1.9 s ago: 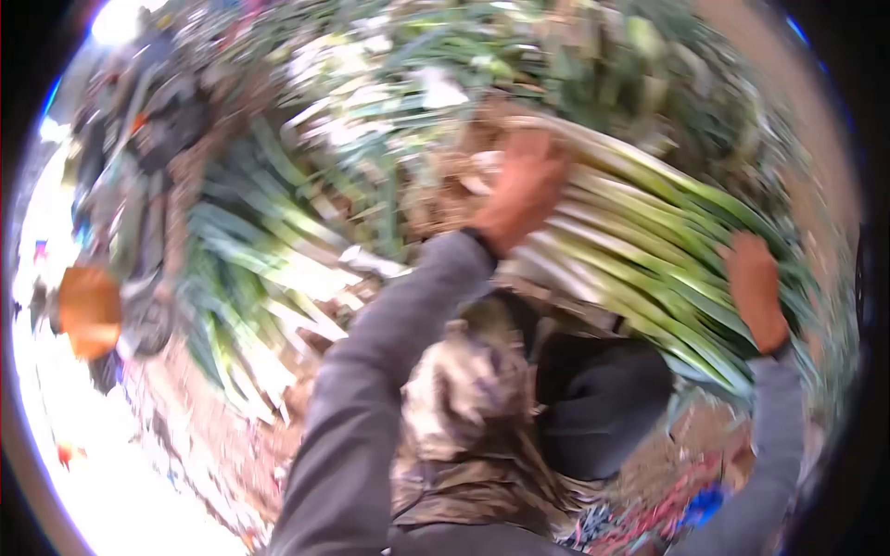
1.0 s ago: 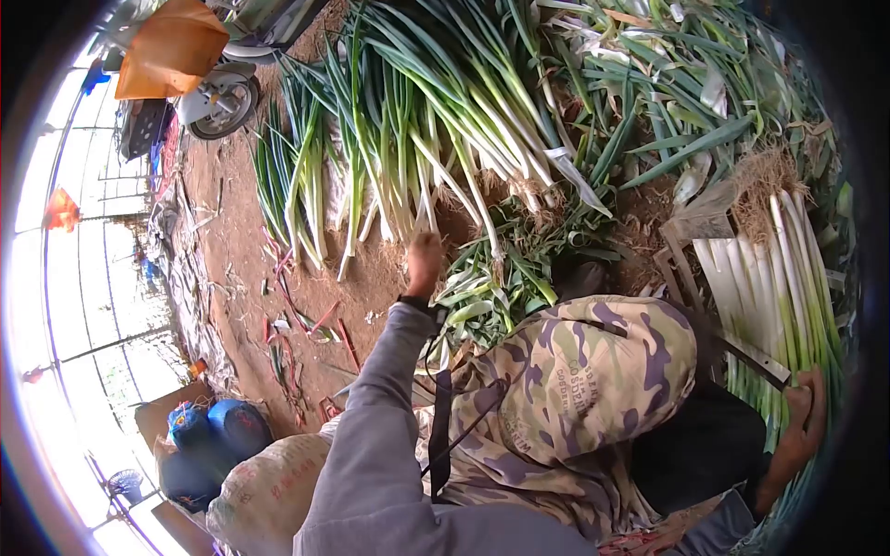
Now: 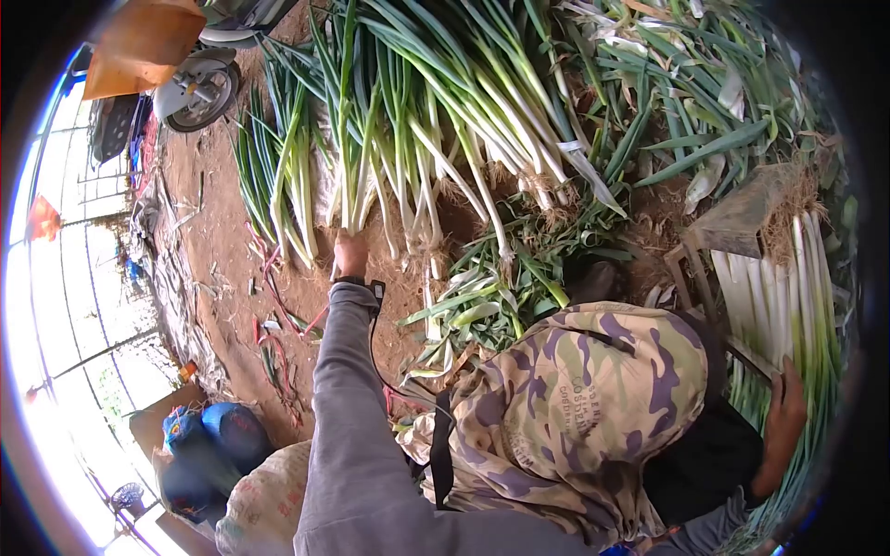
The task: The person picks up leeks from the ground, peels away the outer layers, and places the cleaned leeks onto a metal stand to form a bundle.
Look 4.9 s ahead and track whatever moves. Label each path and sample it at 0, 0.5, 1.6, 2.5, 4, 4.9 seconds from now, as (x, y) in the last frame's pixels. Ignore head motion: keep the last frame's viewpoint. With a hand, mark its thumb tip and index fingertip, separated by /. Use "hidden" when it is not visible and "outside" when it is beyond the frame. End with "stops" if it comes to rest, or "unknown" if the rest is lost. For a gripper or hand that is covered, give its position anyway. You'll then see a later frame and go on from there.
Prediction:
left hand: (364, 229)/(347, 226) (492, 176)/(488, 179) (487, 183)/(462, 172) (531, 195)/(530, 200) (487, 198)/(502, 194) (520, 167)/(546, 150)
right hand: (782, 378)/(790, 359) (774, 385)/(783, 364) (768, 400)/(779, 375) stops

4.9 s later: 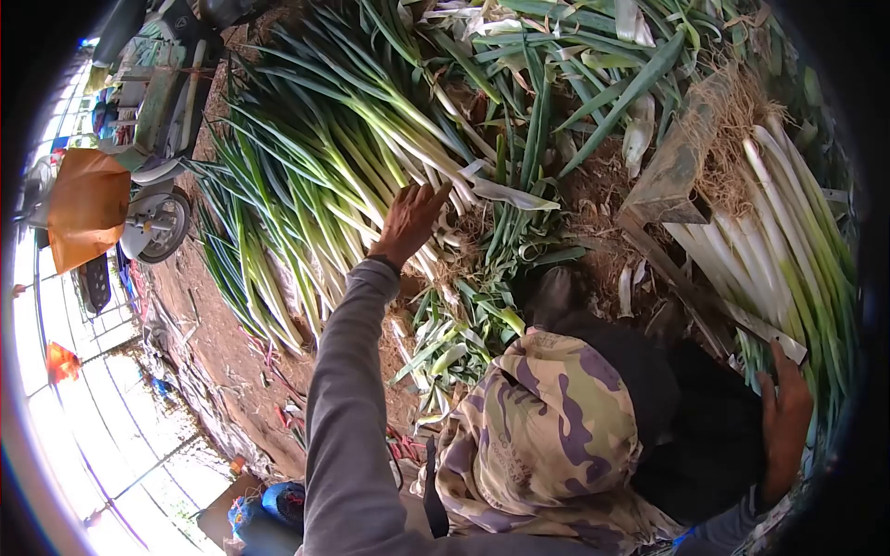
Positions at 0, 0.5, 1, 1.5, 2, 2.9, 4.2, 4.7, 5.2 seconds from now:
left hand: (428, 213)/(445, 186) (460, 189)/(467, 168) (410, 209)/(422, 193) (391, 161)/(409, 134) (420, 227)/(430, 216) (402, 206)/(407, 202) (399, 232)/(404, 228) (412, 221)/(428, 217) (420, 212)/(431, 208)

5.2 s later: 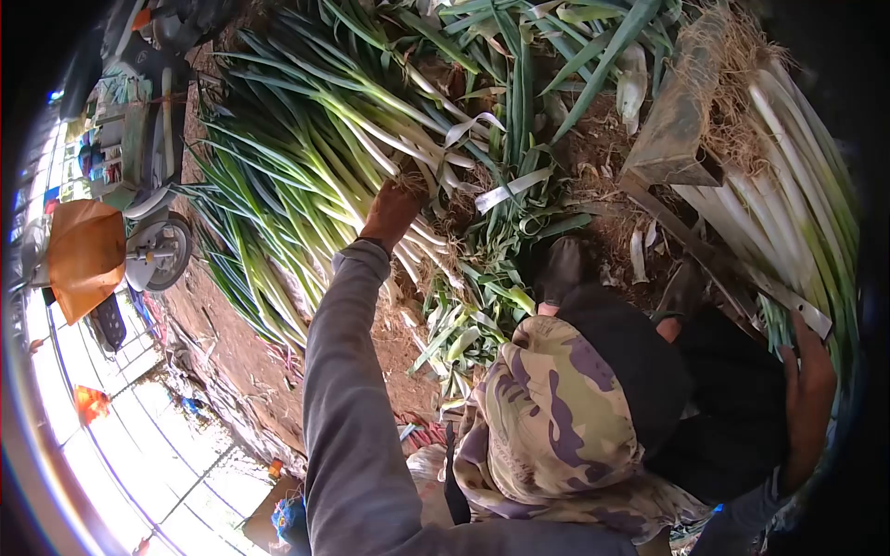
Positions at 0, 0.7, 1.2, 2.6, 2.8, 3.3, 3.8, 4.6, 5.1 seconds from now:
bunch of three leeks: (359, 122) (349, 122) (355, 131) (280, 114) (255, 112) (224, 165) (222, 446) (271, 387) (106, 422)
left hand: (411, 199)/(422, 192) (391, 208)/(421, 193) (424, 215)/(443, 204) (289, 172)/(285, 142) (236, 144)/(243, 134) unknown
right hand: (794, 353)/(800, 314) (795, 356)/(801, 317) (792, 355)/(798, 316) (795, 381)/(811, 348) (794, 387)/(811, 352) (785, 407)/(806, 373) unknown

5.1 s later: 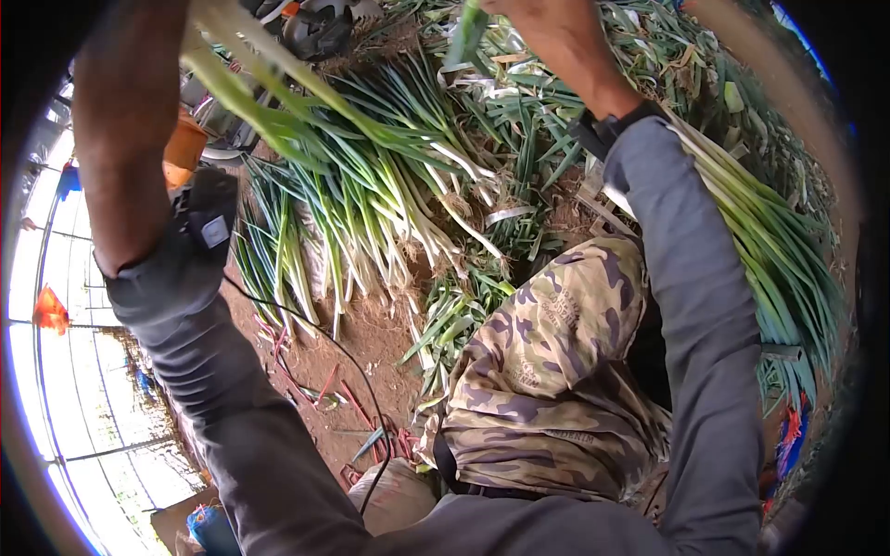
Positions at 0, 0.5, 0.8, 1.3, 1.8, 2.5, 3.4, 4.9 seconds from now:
bunch of three leeks: (289, 118) (307, 166) (436, 145) (468, 129) (451, 130) (807, 152) (744, 174) (739, 179)
right hand: outside (493, 125)/(491, 103) (424, 180)/(406, 132) (478, 161)/(468, 182) (488, 238)/(484, 183) unknown

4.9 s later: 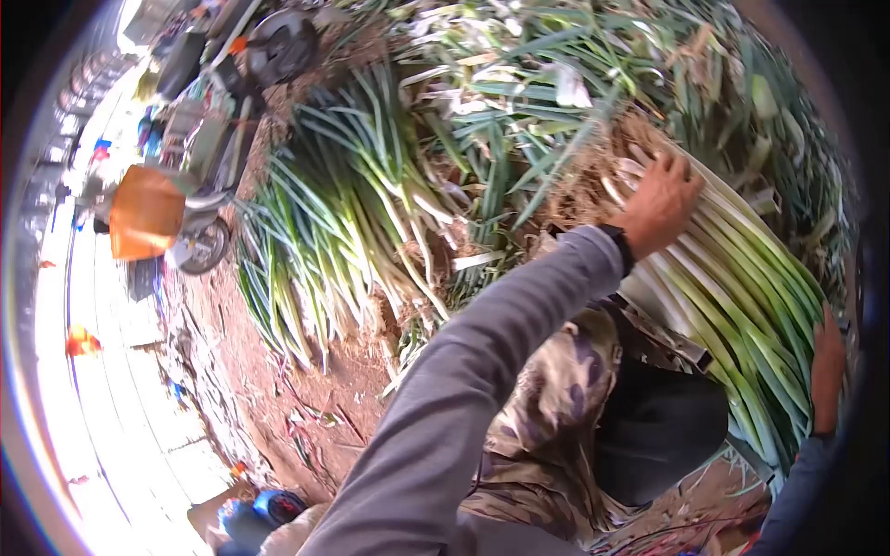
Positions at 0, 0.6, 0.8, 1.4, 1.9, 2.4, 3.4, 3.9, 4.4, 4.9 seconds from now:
large bunch of leeks: hidden hidden (344, 238) (350, 241) (357, 238) (365, 224) (362, 222) (363, 222) (363, 213) (371, 211)
left hand: (690, 199)/(696, 181) (395, 274)/(397, 267) (358, 292)/(356, 291) (387, 293)/(390, 298) (388, 298)/(391, 292) (386, 280)/(403, 279) (393, 263)/(404, 261) (391, 263)/(403, 266) (390, 259)/(398, 265) (401, 255)/(410, 256)
right hand: (823, 331)/(830, 308) (697, 388)/(699, 352) (572, 339)/(570, 309) (412, 264)/(416, 269) (399, 284)/(409, 281) (400, 282)/(407, 271) (404, 284)/(411, 280) (401, 260)/(403, 248) (443, 219)/(443, 210) (420, 262)/(418, 249)

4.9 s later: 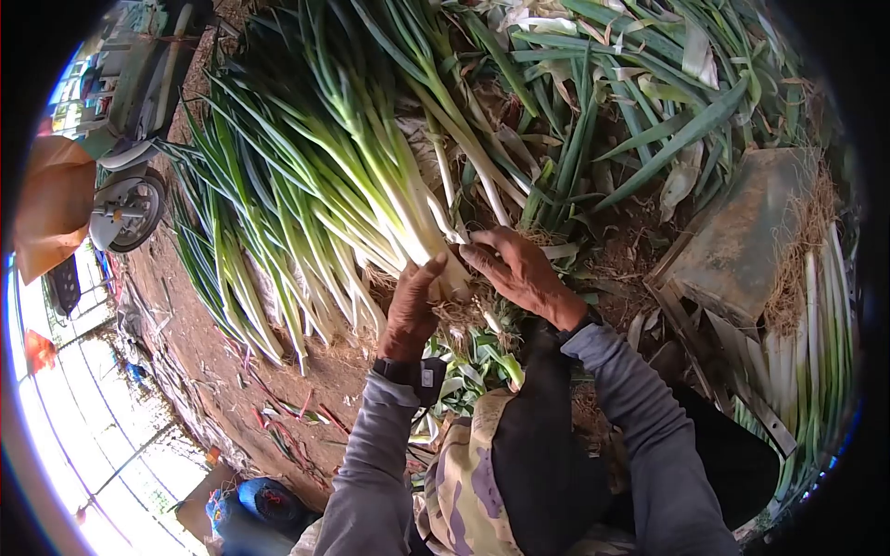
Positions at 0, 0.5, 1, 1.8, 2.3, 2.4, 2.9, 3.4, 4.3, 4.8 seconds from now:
large bunch of leeks: (382, 170) (393, 159) (416, 206) (470, 118) (455, 136) (452, 149) (437, 167) stops
thick leek: hidden hidden hidden hidden hidden hidden (445, 146) (445, 146) (447, 181) (512, 238)
slender leek: hidden hidden (441, 122) (416, 119) (371, 141) (361, 160) (403, 177) (422, 184) (409, 180) (387, 257)
long curved leek: (417, 213) (417, 213) (417, 213) (417, 213) (417, 213) (417, 213) (409, 211) (416, 211) (416, 197) (395, 279)
left hand: (441, 256)/(447, 249) (435, 240)/(464, 242) (398, 220)/(422, 203) (473, 182)/(453, 185) (381, 255)/(378, 254) (368, 277)/(364, 278) (468, 286)/(478, 275) (432, 283)/(418, 286) (518, 298)/(521, 306) (540, 307)/(557, 253)
right hand: (469, 267)/(465, 241) (451, 278)/(457, 232) (476, 344)/(487, 274) (550, 213)/(517, 217) (508, 199)/(510, 180) (513, 206)/(535, 171) (483, 281)/(472, 294) (494, 315)/(504, 308) (523, 287)/(526, 278) (662, 472)/(651, 411)

